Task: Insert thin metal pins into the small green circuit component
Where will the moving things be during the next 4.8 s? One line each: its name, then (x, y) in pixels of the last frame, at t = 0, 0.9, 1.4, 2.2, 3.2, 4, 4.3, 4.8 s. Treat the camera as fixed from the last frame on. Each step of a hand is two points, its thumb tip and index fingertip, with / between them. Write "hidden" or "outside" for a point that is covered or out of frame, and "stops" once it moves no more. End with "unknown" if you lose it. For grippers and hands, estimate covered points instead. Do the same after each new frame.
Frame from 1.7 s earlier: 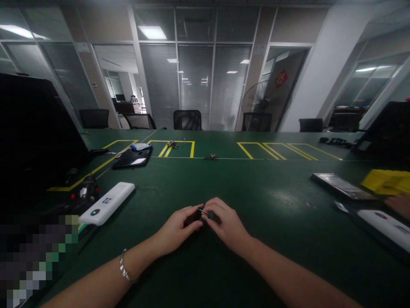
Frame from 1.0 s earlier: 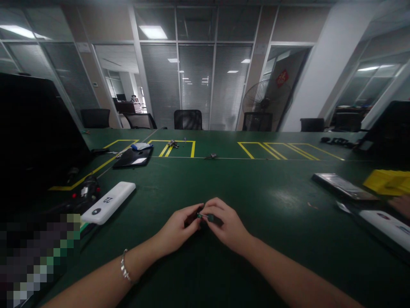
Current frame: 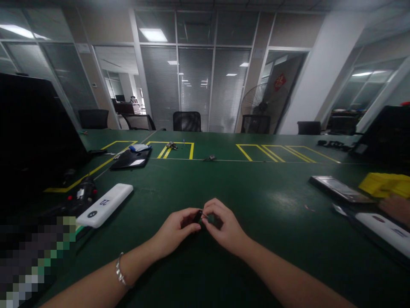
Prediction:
small black and green circuit component: (197, 216) (199, 215) (198, 216) (197, 219) (194, 213) (195, 215) (195, 216) (191, 208)
left hand: (201, 228)/(207, 213) (200, 222)/(208, 217) (199, 224)/(207, 217) (200, 226)/(204, 223) (193, 212)/(198, 207) (194, 211)/(201, 211) (195, 212)/(201, 213) (193, 210)/(193, 207)

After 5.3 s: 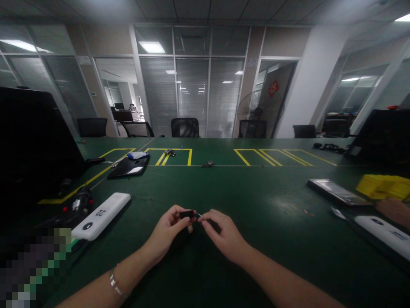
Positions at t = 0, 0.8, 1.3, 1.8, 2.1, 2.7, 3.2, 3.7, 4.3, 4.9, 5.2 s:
small black and green circuit component: (187, 215) (191, 213) (192, 216) (195, 221) (194, 222) (194, 222) (194, 221) (195, 222) stops
left hand: (190, 217)/(191, 214) (190, 215)/(196, 213) (192, 218)/(198, 218) (193, 223)/(201, 218) (193, 224)/(200, 223) (193, 225)/(199, 224) (193, 222)/(198, 219) (193, 222)/(199, 219) (194, 224)/(200, 219) (193, 222)/(199, 216) (194, 226)/(199, 217)
right hand: (204, 222)/(198, 224) (206, 217)/(209, 233) (205, 219)/(210, 234) (203, 221)/(208, 234) (203, 222)/(206, 234) (202, 223)/(206, 233) (202, 222)/(206, 232) (202, 222)/(206, 232) (201, 227)/(202, 236) stops

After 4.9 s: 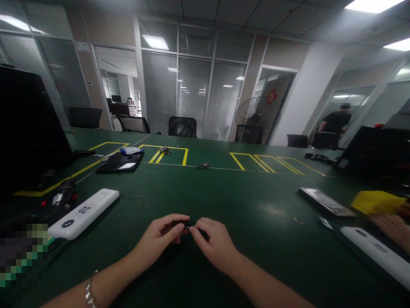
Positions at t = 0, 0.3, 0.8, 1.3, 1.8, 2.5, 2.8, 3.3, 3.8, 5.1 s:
small black and green circuit component: (186, 227) (186, 228) (186, 229) (187, 229) (186, 228) (175, 218) (176, 217) (175, 215) (177, 215) (181, 225)
left hand: (184, 226)/(190, 219) (184, 230)/(190, 220) (185, 231)/(192, 223) (187, 232)/(194, 226) (186, 230)/(193, 224) (182, 220)/(178, 214) (182, 221)/(177, 217) (178, 218)/(183, 207) (178, 216)/(179, 210) (183, 230)/(189, 223)

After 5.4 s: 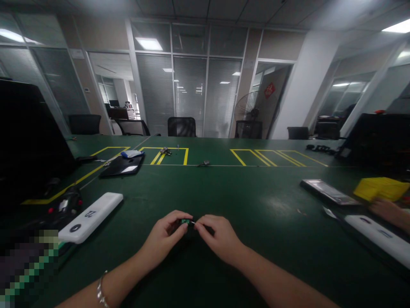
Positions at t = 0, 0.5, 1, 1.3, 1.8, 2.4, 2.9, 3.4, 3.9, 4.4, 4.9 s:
small black and green circuit component: (186, 222) (186, 223) (188, 226) (189, 222) (191, 231) (187, 241) (185, 235) (192, 227) stops
left hand: (188, 226)/(193, 219) (187, 226)/(194, 219) (188, 228)/(194, 221) (186, 223)/(192, 218) (193, 239)/(201, 244) (197, 255)/(188, 239) (191, 243)/(190, 230) (193, 238)/(194, 220) stops
right hand: (197, 226)/(195, 234) (197, 227)/(194, 234) (197, 227)/(194, 235) (200, 220)/(197, 228) (200, 220)/(197, 229) (201, 240)/(190, 231) (197, 242)/(191, 232) (199, 230)/(196, 216) (197, 235)/(194, 218) (197, 238)/(192, 221) (198, 237)/(192, 221)

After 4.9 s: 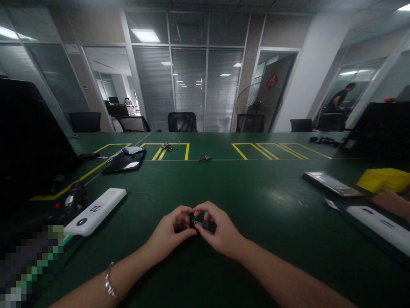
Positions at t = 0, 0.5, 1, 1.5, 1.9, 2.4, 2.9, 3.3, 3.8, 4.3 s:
small black and green circuit component: (193, 220) (193, 220) (193, 219) (193, 220) (191, 218) (190, 217) (189, 212) stops
small dark-handled screwdriver: (206, 225) (206, 225) (206, 224) (204, 227) (206, 220) (207, 217) (207, 215) (206, 219) stops
left hand: (196, 232)/(196, 215) (196, 232)/(197, 216) (196, 230)/(196, 214) (195, 225)/(196, 217) (192, 223)/(194, 215) (189, 223)/(192, 215) (191, 220)/(193, 207) (187, 215)/(190, 207) (186, 214)/(191, 208) (188, 216)/(192, 210)
right hand: (199, 229)/(194, 214) (200, 229)/(194, 215) (200, 228)/(194, 215) (197, 231)/(191, 219) (201, 224)/(193, 215) (202, 220)/(196, 214) (202, 217)/(198, 201) (201, 221)/(191, 213) stops

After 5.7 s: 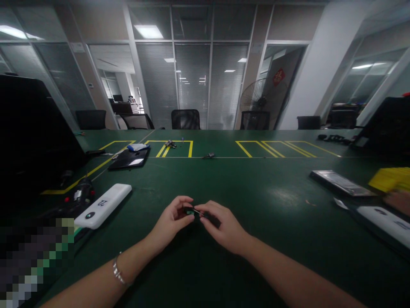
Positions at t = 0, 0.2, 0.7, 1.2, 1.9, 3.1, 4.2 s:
small black and green circuit component: (190, 211) (188, 207) (192, 208) (190, 209) (190, 210) (195, 221) (193, 221)
left hand: (195, 217)/(193, 202) (191, 212)/(189, 202) (191, 210)/(195, 203) (191, 211)/(195, 204) (191, 213)/(196, 207) (192, 214)/(197, 217) (196, 231)/(200, 216)
right hand: (204, 220)/(194, 210) (203, 224)/(192, 215) (205, 217)/(197, 206) (204, 219)/(195, 212) (204, 219)/(194, 210) (206, 220)/(198, 213) (203, 228)/(202, 220)

